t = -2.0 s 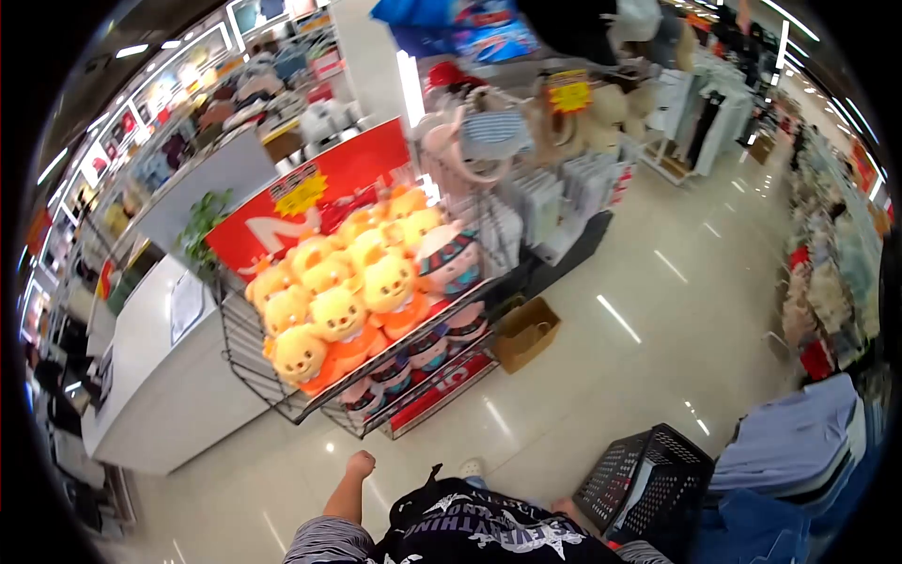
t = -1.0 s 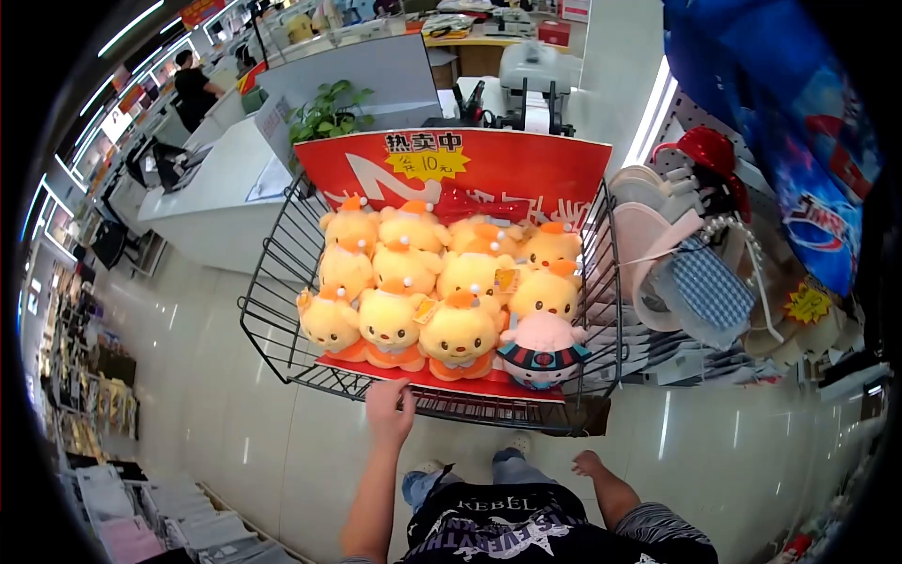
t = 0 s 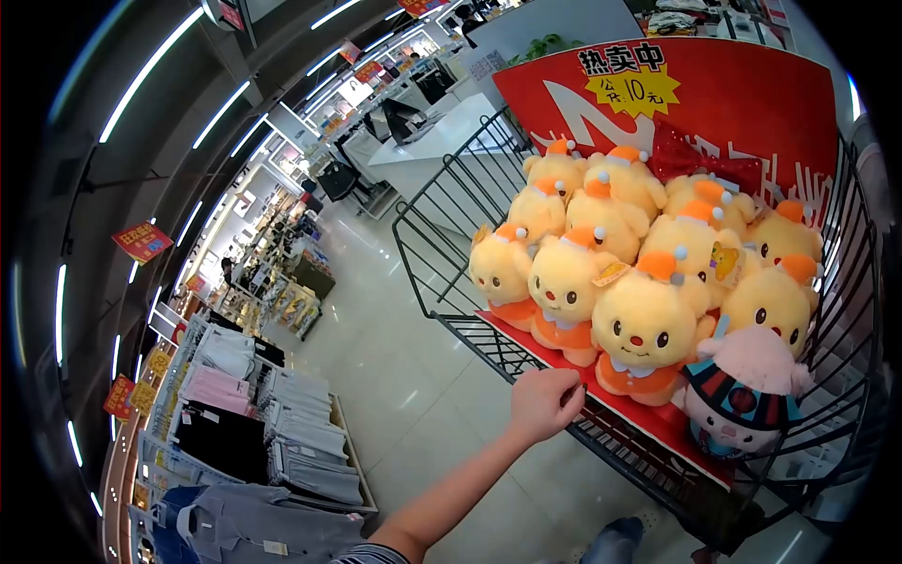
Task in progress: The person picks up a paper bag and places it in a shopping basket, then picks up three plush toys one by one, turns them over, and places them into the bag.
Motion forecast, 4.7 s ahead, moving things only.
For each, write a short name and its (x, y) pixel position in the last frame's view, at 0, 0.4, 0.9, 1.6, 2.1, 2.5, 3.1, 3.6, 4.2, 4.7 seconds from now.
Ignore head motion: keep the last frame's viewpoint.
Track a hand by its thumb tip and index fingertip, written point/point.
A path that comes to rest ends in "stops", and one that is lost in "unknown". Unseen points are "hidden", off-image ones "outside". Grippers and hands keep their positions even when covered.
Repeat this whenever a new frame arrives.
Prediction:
brown paper bag: (716, 522) (716, 520) outside outside (228, 502) (123, 220) outside (707, 84) (718, 111) (718, 111)
left hand: (578, 390)/(569, 392) (582, 390)/(571, 392) (555, 458)/(556, 432) outside (211, 504)/(202, 510) (79, 313)/(78, 299) outside (496, 38)/outside (428, 292)/(438, 277) (411, 294)/(420, 284)
right hand: (704, 532)/(705, 537) (675, 554)/(674, 560) outside outside outside outside/(610, 555) (752, 381)/(834, 301) (713, 219)/(840, 201) (622, 417)/(685, 331) (660, 412)/(729, 353)

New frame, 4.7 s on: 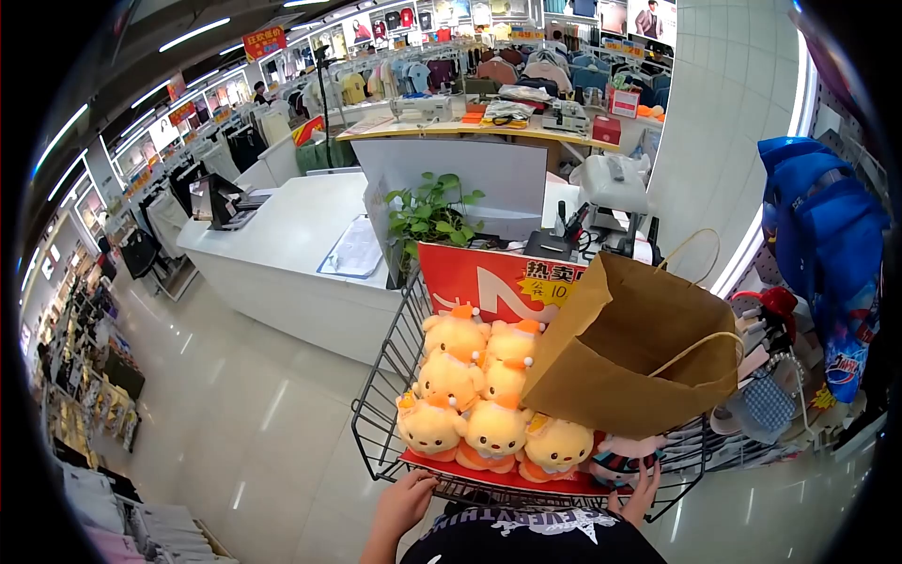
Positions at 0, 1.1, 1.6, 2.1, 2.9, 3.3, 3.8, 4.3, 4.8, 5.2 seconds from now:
yellow plush bear with orange shirt and hat: (430, 429) (430, 429) (430, 429) (441, 437) (444, 436) (423, 423) (488, 442) (498, 466) (498, 467) (497, 447)
left hand: (430, 493)/(435, 484) (400, 471)/(401, 478) (435, 401)/(429, 385) (444, 417)/(437, 410) (448, 416)/(439, 412) (407, 405)/(406, 401) (485, 392)/(480, 395) (478, 415)/(475, 406) (482, 495)/(476, 477) (481, 487)/(479, 465)
right hand: (619, 492)/(644, 464) (650, 484)/(652, 489) (590, 441)/(592, 446) (525, 524)/(517, 515) (505, 473)/(510, 477) (542, 488)/(538, 479) (502, 484)/(513, 414) (507, 506)/(524, 449) (520, 502)/(521, 461) (514, 472)/(520, 442)

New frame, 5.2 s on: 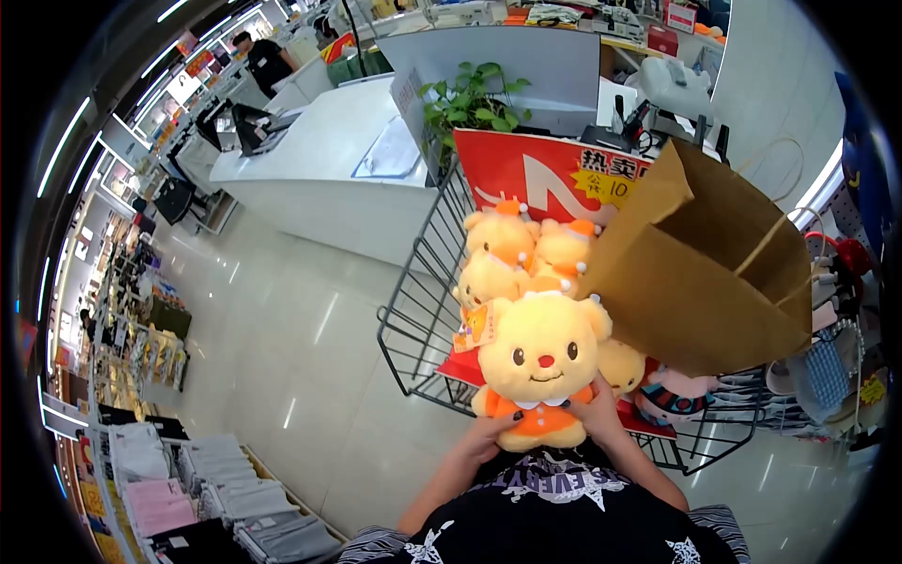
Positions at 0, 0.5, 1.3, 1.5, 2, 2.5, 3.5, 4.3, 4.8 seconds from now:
yellow plush bear with orange shirt and hat: (540, 367) (477, 333) (495, 320) (510, 324) (492, 342) (484, 323) (474, 328) (478, 357) (477, 361)
left hand: (516, 416)/(518, 388) (444, 366)/(443, 340) (448, 394)/(467, 348) (445, 397)/(470, 365) (439, 360)/(453, 316) (444, 359)/(446, 295) (425, 360)/(455, 332) (440, 353)/(452, 316) (445, 342)/(458, 314)
right hand: (556, 402)/(567, 365) (490, 363)/(498, 343) unknown

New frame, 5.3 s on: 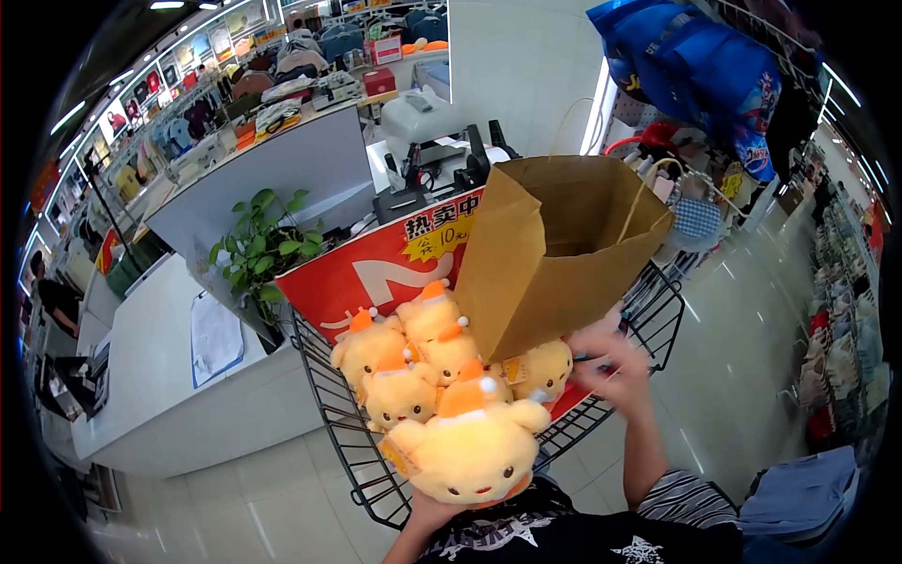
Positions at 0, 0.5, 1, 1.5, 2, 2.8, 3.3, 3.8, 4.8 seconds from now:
brown paper bag: (557, 251) (552, 254) (571, 333) (608, 327) (592, 366) (572, 310) (564, 249) stops
yellow plush bear with orange shirt and hat: (471, 451) (362, 418) (389, 429) (673, 231) (658, 267) (564, 318) (568, 280) (568, 280) hidden
yellow plush bear with orange shirt and hat: (400, 396) (400, 396) (400, 396) (400, 396) (400, 396) (400, 396) (400, 396) (402, 406) (463, 436)
left hand: (483, 499)/(455, 449) (351, 471)/(372, 421) (412, 506)/(356, 375) (792, 263)/(706, 101) (644, 276)/(663, 207) (549, 319)/(543, 305) (625, 217)/(630, 204) (379, 355)/(383, 342) (424, 381)/(439, 356)
right hand: (578, 371)/(580, 349) (653, 261)/(645, 268) (639, 369)/(626, 365) (667, 381)/(660, 381) (680, 366)/(673, 367) (672, 373)/(669, 365) (622, 337)/(663, 314) (529, 426)/(524, 390) (471, 467)/(464, 430)

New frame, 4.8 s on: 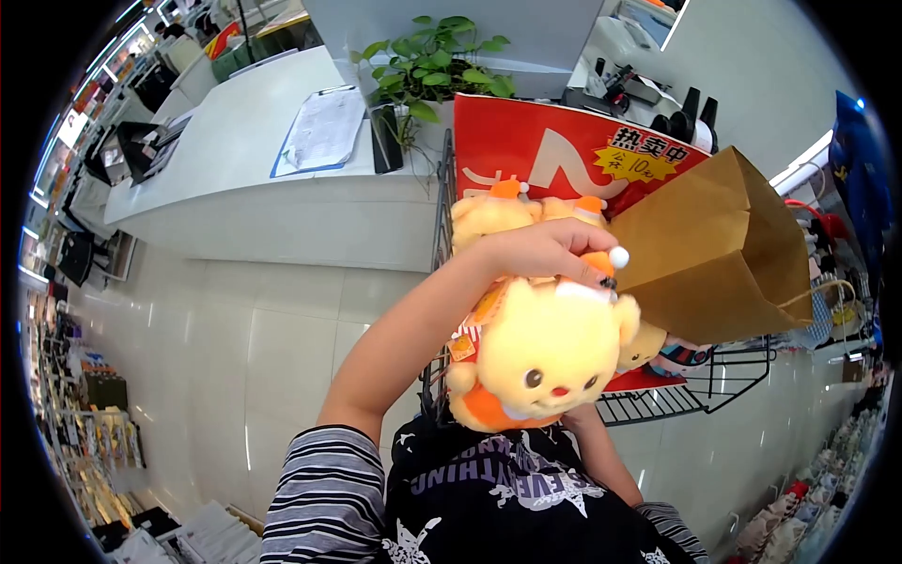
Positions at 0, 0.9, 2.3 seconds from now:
yellow plush bear with orange shirt and hat: (543, 360) (549, 329) (560, 294)
left hand: (599, 292)/(621, 275) (464, 267)/(498, 253) (486, 353)/(487, 335)
right hand: (541, 396)/(549, 355) (604, 367)/(592, 344) (632, 325)/(624, 311)

